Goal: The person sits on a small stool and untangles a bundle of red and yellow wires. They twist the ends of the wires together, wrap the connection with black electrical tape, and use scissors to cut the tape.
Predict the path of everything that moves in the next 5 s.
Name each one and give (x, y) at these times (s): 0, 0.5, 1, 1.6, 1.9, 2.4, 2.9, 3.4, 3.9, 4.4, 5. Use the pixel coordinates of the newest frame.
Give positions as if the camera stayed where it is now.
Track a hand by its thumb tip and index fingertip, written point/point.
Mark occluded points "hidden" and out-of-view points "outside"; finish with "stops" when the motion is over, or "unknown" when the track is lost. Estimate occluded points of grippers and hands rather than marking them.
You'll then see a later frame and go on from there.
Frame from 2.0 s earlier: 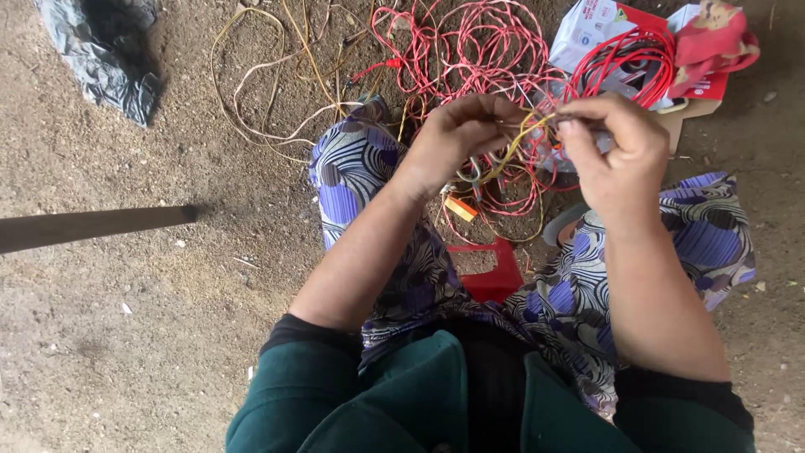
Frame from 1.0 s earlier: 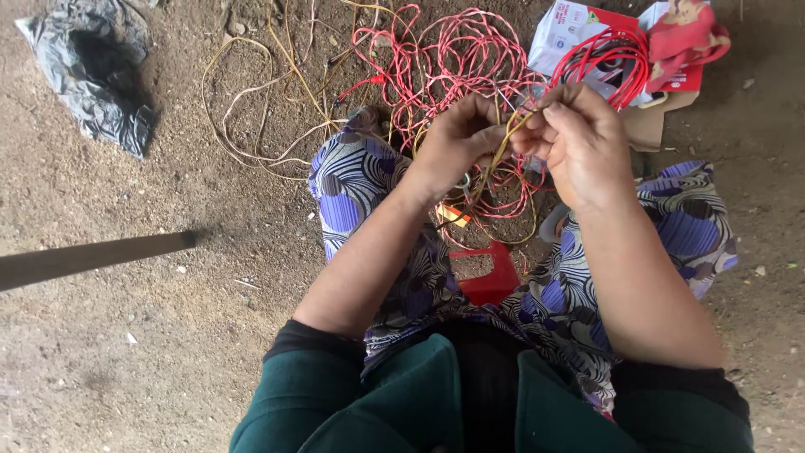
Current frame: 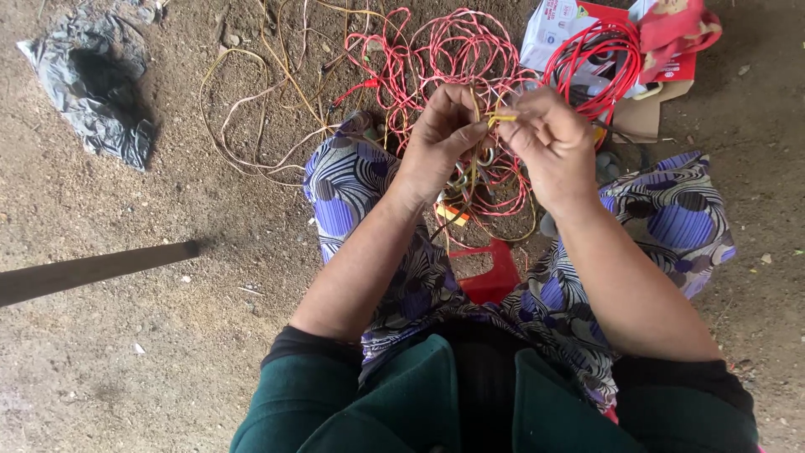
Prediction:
yellow electrical wire: (488, 123) (492, 126) (497, 143) (500, 150) (491, 116) (481, 112) (470, 113) (466, 116) stops
left hand: (483, 129)/(475, 109) (496, 143)/(494, 116) (493, 157)/(488, 134) (482, 136)/(484, 120) (484, 134)/(500, 119) (482, 131)/(478, 121) (466, 129)/(470, 119) (480, 130)/(476, 131) (482, 130)/(479, 134) (482, 132)/(476, 138) (481, 134)/(474, 142)
right hand: (499, 126)/(507, 119) (508, 128)/(547, 102) (519, 123)/(523, 94) (508, 128)/(511, 122) (495, 116)/(507, 115) (507, 116)/(506, 110) (508, 128)/(495, 111) (501, 135)/(489, 118) (499, 135)/(495, 126) (494, 130)/(492, 131) (502, 130)/(496, 129)

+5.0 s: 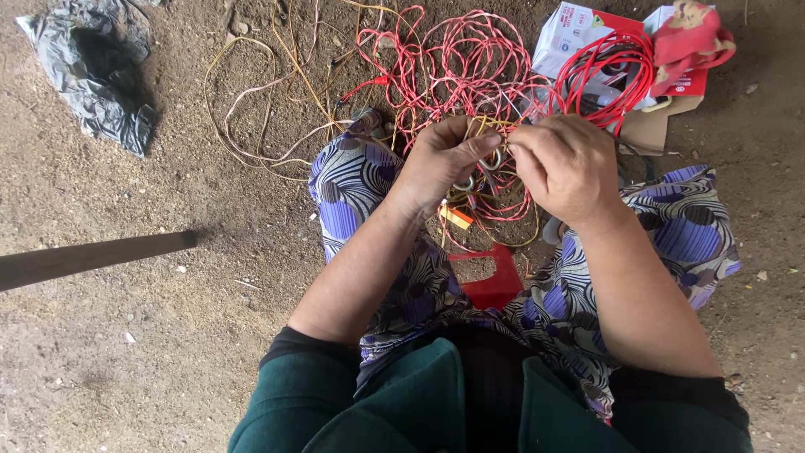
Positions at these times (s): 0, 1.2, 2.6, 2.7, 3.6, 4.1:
left hand: (496, 141)/(488, 149) (487, 137)/(483, 143) (486, 134)/(491, 134) stops
right hand: (517, 138)/(511, 137) (507, 134)/(487, 140) (541, 122)/(529, 103) (498, 155)/(534, 95) (520, 118)/(535, 93) (510, 131)/(513, 132)

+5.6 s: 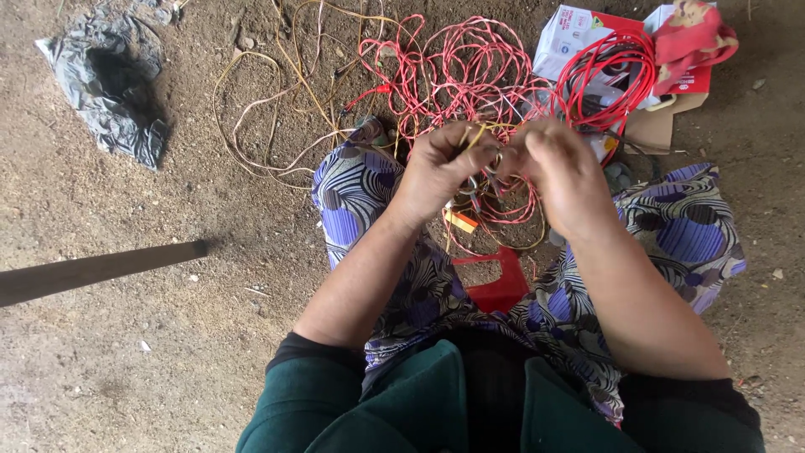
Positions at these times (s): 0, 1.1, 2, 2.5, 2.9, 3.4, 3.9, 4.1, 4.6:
right hand: (530, 133)/(517, 157) (504, 147)/(527, 101) (501, 139)/(504, 132) (514, 157)/(506, 168) (500, 175)/(525, 114) (510, 147)/(511, 144) (516, 150)/(512, 151) (518, 149)/(516, 141) (522, 150)/(520, 151)

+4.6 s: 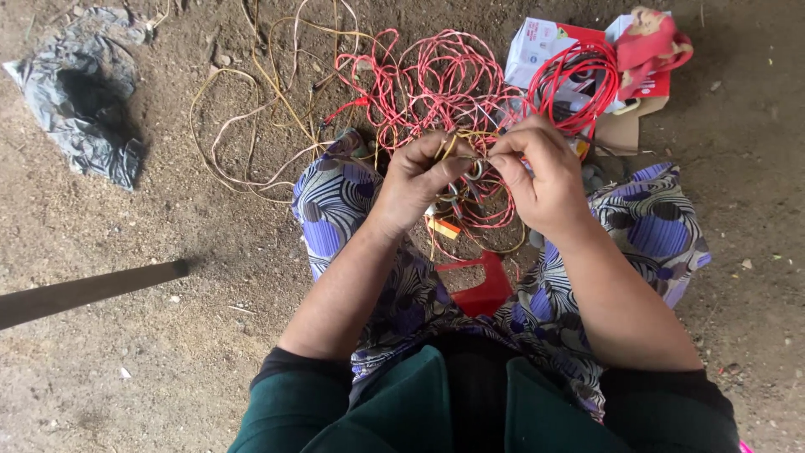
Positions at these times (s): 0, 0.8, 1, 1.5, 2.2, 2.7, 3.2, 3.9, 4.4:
right hand: (495, 152)/(493, 153) (490, 139)/(485, 147) (494, 141)/(486, 143) (482, 145)/(481, 142) (487, 142)/(485, 142) (498, 148)/(494, 144) (482, 152)/(483, 143) (477, 162)/(478, 144) (487, 145)/(485, 140)

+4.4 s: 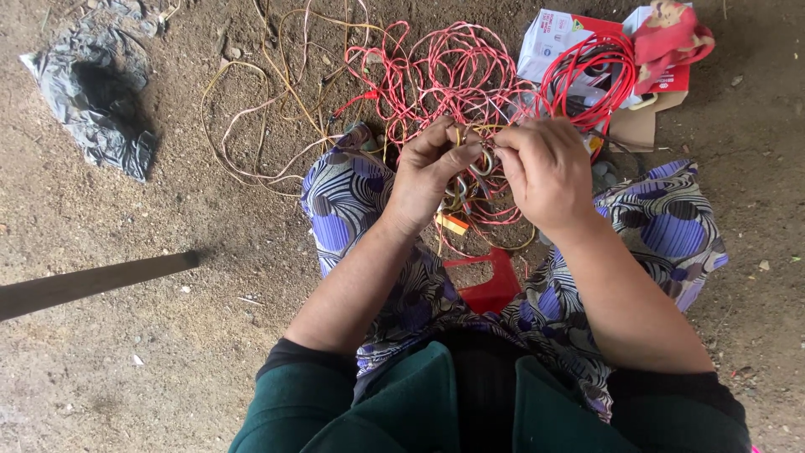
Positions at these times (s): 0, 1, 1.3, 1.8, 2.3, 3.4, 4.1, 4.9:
yellow electrical wire: (463, 136) (461, 178) (458, 186) (468, 155) (469, 142) (479, 183) (483, 193) (500, 190)
left hand: (477, 154)/(475, 151) (477, 164)/(482, 159) (481, 171)/(484, 161) (484, 170)/(476, 168) (478, 160)/(473, 166) (490, 161)/(484, 153) (491, 172)/(479, 163) (491, 164)/(494, 157)
right hand: (498, 143)/(497, 137) (506, 161)/(493, 153) (503, 170)/(493, 160) (501, 171)/(506, 167) (493, 159)/(487, 154) (507, 148)/(505, 143) (500, 152)/(491, 152) (508, 144)/(503, 141)

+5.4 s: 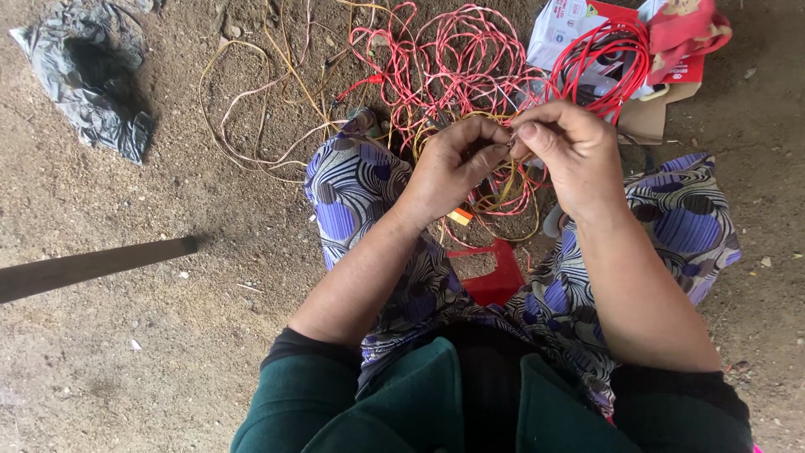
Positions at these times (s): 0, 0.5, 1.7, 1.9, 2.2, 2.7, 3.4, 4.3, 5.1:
yellow electrical wire: (509, 179) (508, 173) (497, 183) (498, 191) (499, 192) (499, 193) (494, 186) (490, 146) (484, 172)
left hand: (503, 154)/(507, 144) (503, 153)/(507, 143) (501, 152)/(499, 146) (508, 171)/(508, 160) (512, 165)/(511, 156) (507, 172)/(511, 160) (502, 157)/(502, 152) (486, 164)/(482, 155) (482, 166)/(484, 162)
right hand: (523, 124)/(515, 124) (527, 124)/(526, 119) (514, 140)/(513, 138) (520, 140)/(520, 142) (527, 140)/(531, 141) (532, 161)/(524, 156) (520, 138)/(519, 141) (502, 151)/(504, 145) (496, 162)/(500, 148)

